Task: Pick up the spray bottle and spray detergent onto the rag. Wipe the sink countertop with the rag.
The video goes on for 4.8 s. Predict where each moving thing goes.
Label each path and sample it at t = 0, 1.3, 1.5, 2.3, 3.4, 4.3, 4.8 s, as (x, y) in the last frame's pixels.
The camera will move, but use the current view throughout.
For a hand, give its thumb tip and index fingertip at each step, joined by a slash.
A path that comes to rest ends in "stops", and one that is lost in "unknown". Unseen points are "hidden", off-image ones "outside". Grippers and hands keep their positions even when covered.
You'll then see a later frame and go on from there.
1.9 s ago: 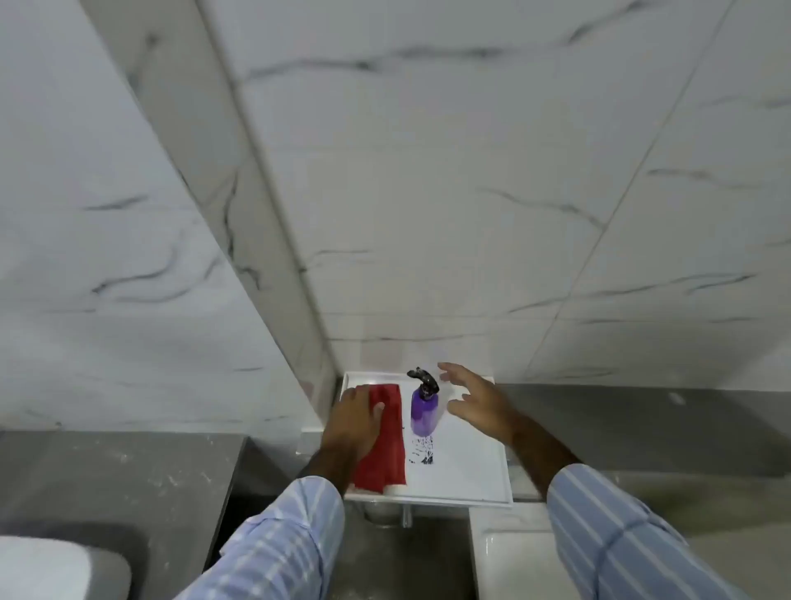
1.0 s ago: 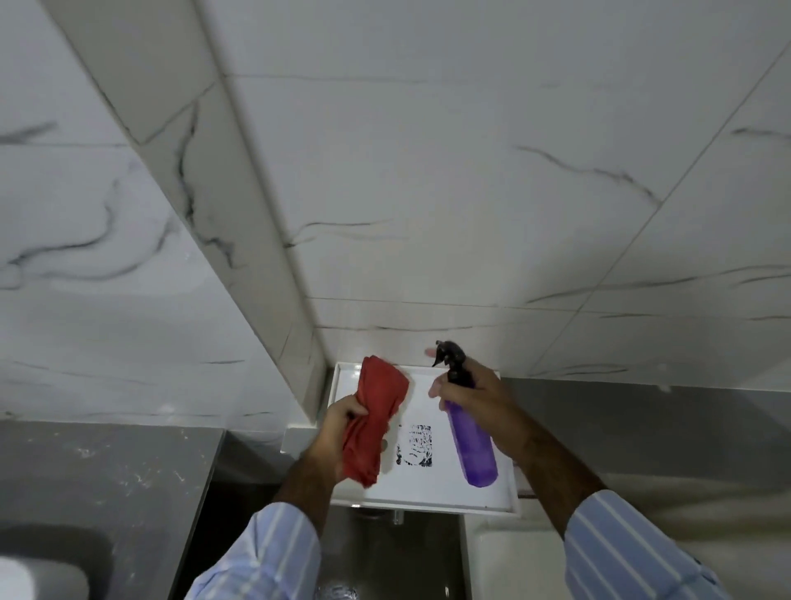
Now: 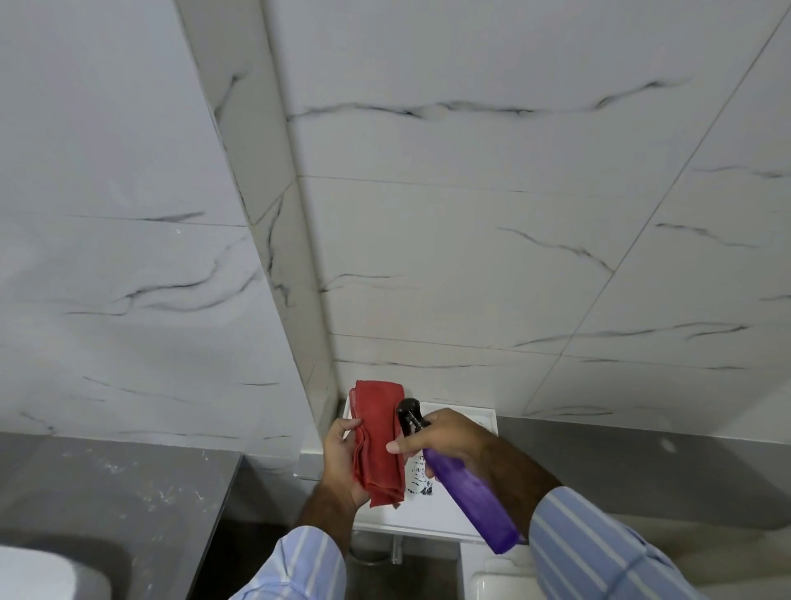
red rag: (378, 443) (362, 456) (359, 461) (148, 492) (68, 466) (80, 470) (125, 473)
purple spray bottle: (461, 482) (429, 433) (431, 431) (431, 431) hidden hidden hidden
left hand: (365, 424)/(396, 422) (353, 441)/(385, 435) (353, 445)/(381, 438) (132, 519)/(164, 503) outside outside outside
right hand: (388, 455)/(403, 454) (407, 421)/(417, 405) (417, 447)/(461, 395) (185, 454)/(187, 443) (112, 480)/(115, 470) (62, 486)/(73, 457) (111, 489)/(119, 457)

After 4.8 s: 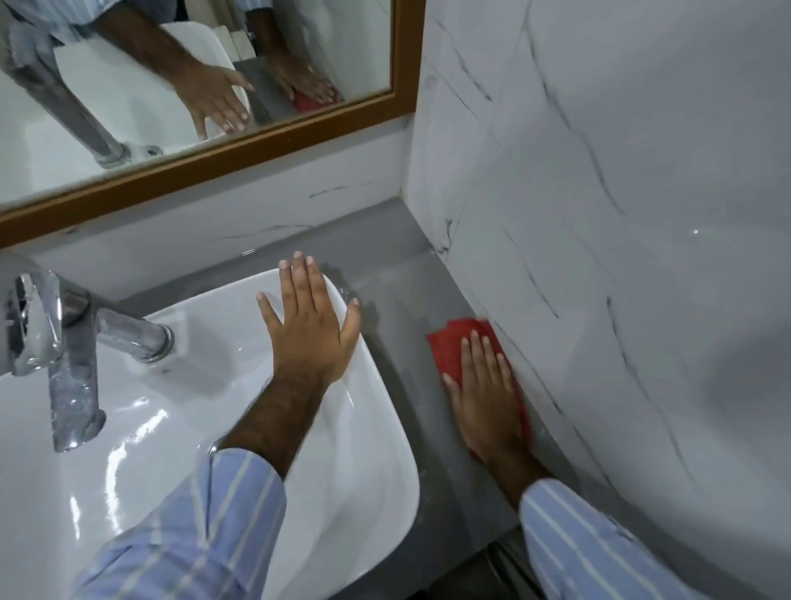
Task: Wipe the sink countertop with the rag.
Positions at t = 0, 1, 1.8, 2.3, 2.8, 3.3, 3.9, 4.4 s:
red rag: (473, 374) (467, 455) (439, 523) outside outside outside outside outside
left hand: (351, 299)/(307, 262) (356, 375)/(328, 333) outside outside outside outside outside unknown
right hand: (451, 373)/(473, 342) (440, 468)/(462, 424) (407, 548)/(427, 493) outside/(309, 580) outside outside outside outside

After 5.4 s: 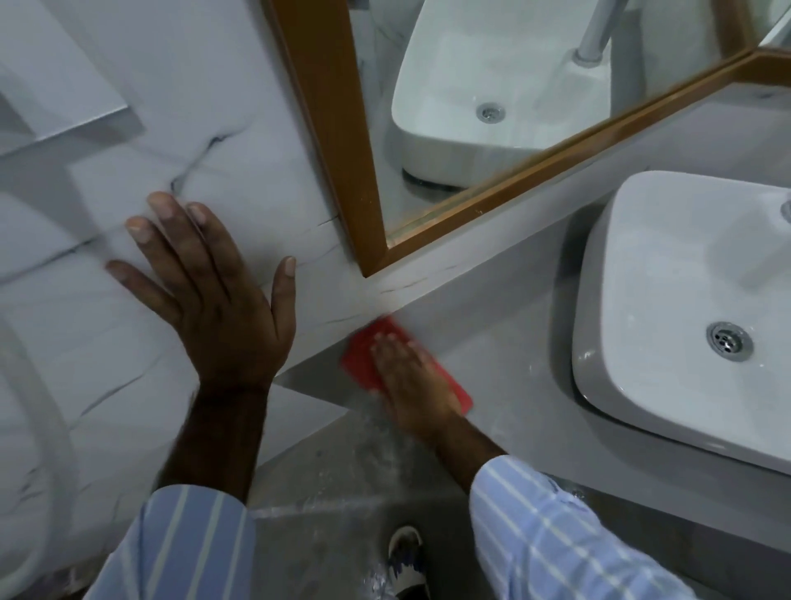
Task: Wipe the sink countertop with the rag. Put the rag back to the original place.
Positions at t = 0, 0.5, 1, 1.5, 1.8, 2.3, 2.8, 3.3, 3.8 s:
red rag: (398, 365) (378, 386) (502, 381) (438, 401) (458, 413) (566, 473) outside outside outside
left hand: (270, 249)/(173, 211) (274, 247)/(179, 211) (271, 253)/(178, 219) (334, 301)/(263, 246) (428, 404)/(398, 391) (525, 462)/(518, 447) outside outside outside
right hand: (376, 391)/(382, 348) (363, 413)/(354, 370) (472, 370)/(509, 348) (424, 424)/(424, 374) (489, 430)/(512, 411) (621, 497)/(633, 491) outside outside outside

